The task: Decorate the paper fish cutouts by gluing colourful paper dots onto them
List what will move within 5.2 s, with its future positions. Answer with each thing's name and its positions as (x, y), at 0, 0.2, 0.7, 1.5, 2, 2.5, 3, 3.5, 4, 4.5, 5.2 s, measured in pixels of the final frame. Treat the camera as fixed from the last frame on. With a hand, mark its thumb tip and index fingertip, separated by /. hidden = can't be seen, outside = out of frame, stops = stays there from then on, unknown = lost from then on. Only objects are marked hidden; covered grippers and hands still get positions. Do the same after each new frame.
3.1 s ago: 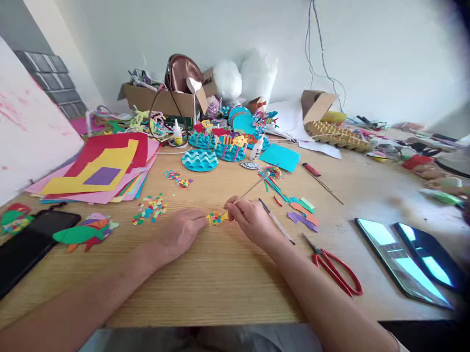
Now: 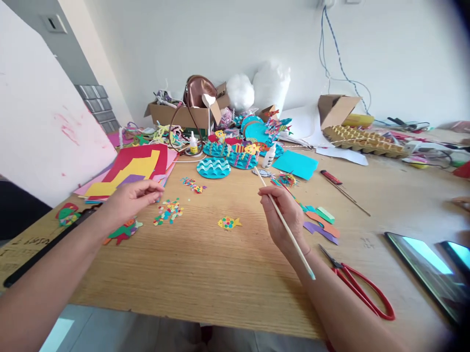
thin wooden stick with teal tip: (283, 221) (283, 224) (281, 223) (282, 223) (282, 223) (284, 224) (281, 223) (266, 224) (260, 224) (258, 224) (254, 223)
small paper dot: (189, 199) (189, 199) (189, 199) (189, 199) (189, 199) (198, 201) (208, 202) (220, 203) (239, 207) (240, 211) hidden
left hand: (164, 193)/(165, 192) (168, 204)/(167, 205) (158, 207)/(162, 211) (167, 207)/(167, 212) (168, 203)/(166, 209) (186, 197)/(189, 201) (186, 198)/(187, 202) (221, 203)/(217, 205) (244, 210)/(238, 212) (237, 212)/(233, 214) (214, 225)/(220, 228)
right hand: (266, 197)/(260, 194) (262, 197)/(257, 196) (259, 200)/(253, 199) (259, 200)/(253, 199) (260, 200)/(253, 199) (260, 199)/(254, 199) (259, 198)/(253, 198) (248, 206)/(243, 200) (244, 210)/(240, 204) (245, 212)/(239, 204) (239, 216)/(236, 212)

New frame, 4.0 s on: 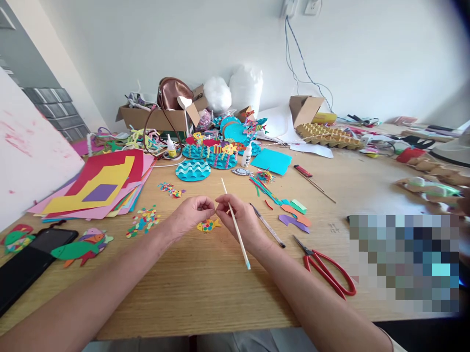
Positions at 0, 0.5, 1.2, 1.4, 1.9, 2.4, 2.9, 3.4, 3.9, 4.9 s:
thin wooden stick with teal tip: (236, 223) (234, 223) (231, 223) (232, 222) (236, 215) (245, 199) (250, 194) (257, 192) (262, 191) (262, 192)
left hand: (219, 211)/(214, 213) (213, 214)/(210, 215) (192, 229)/(199, 231) (191, 230)/(199, 231) (190, 230)/(200, 231) (188, 221)/(193, 219) (160, 195)/(154, 201) (114, 174)/(138, 170) (92, 161)/(103, 169) (153, 221)/(155, 225)
right hand: (219, 211)/(216, 205) (221, 212)/(215, 205) (217, 217)/(214, 214) (218, 217)/(214, 213) (220, 214)/(216, 209) (229, 200)/(229, 194) (239, 193)/(240, 192) (248, 194)/(247, 187) (250, 187)/(250, 185) (252, 186)/(249, 184)

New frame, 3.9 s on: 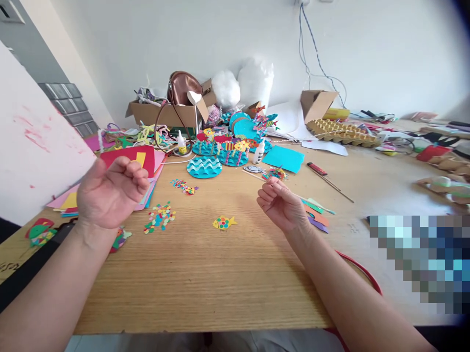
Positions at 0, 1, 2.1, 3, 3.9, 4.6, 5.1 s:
thin wooden stick with teal tip: (285, 190) (286, 191) (286, 194) (252, 224) (250, 223) (248, 214) (245, 222)
left hand: (117, 157)/(127, 166) (169, 218)/(171, 222) (174, 214)/(174, 219) (231, 210)/(231, 213) (232, 209)/(231, 213) (210, 228)/(218, 230) (208, 228)/(217, 229)
right hand: (272, 185)/(272, 183) (275, 184)/(271, 182) (264, 189)/(264, 186) (234, 212)/(232, 210) (235, 211)/(232, 211) (232, 217)/(230, 214) (234, 218)/(229, 217)

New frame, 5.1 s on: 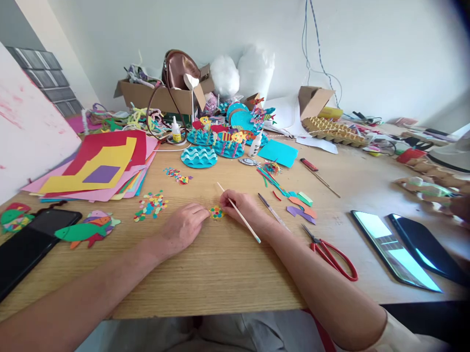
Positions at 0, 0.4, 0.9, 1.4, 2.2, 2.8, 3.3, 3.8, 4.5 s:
thin wooden stick with teal tip: (239, 212) (237, 212) (236, 213) (257, 194) (251, 185) stops
right hand: (227, 209)/(223, 208) (227, 209)/(223, 208) (227, 209)/(222, 207) (234, 190)/(226, 190) (230, 200)/(232, 212) stops

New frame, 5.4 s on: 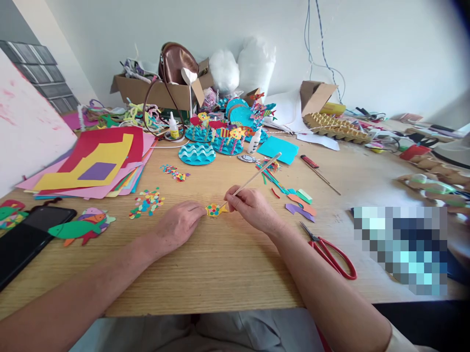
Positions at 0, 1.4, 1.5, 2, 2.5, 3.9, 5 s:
thin wooden stick with teal tip: (250, 180) (248, 183) (248, 183) (251, 183) (251, 182) (282, 178) (281, 179)
left hand: (200, 215)/(207, 216) (200, 215)/(207, 217) (200, 215)/(207, 217) (200, 215)/(207, 216) (200, 215)/(208, 217) (148, 189)/(153, 193) (151, 193)/(151, 195)
right hand: (228, 196)/(230, 209) (226, 197)/(228, 210) (226, 197)/(229, 210) (227, 196)/(230, 210) (230, 193)/(232, 207) (242, 185)/(242, 201) (242, 185)/(242, 200)

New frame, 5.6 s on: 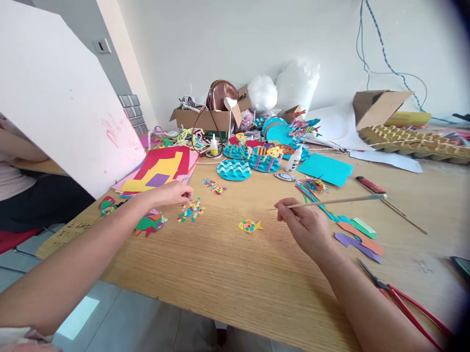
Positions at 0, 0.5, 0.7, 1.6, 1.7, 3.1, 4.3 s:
thin wooden stick with teal tip: (325, 202) (326, 202) (325, 203) (315, 228) (309, 231) (293, 233) (289, 232)
small paper dot: hidden hidden hidden hidden (208, 200) (262, 214) (263, 218)
left hand: (185, 200)/(186, 204) (181, 204)/(184, 208) (182, 206)/(182, 208) (193, 201)/(190, 203) (211, 202)/(207, 202) (264, 217)/(262, 219) (248, 216)/(245, 218)
right hand: (281, 206)/(281, 223) (280, 207)/(281, 224) (280, 206)/(282, 224) (282, 203)/(272, 205) (275, 206)/(272, 205) (267, 215)/(265, 210) (265, 217)/(263, 212)

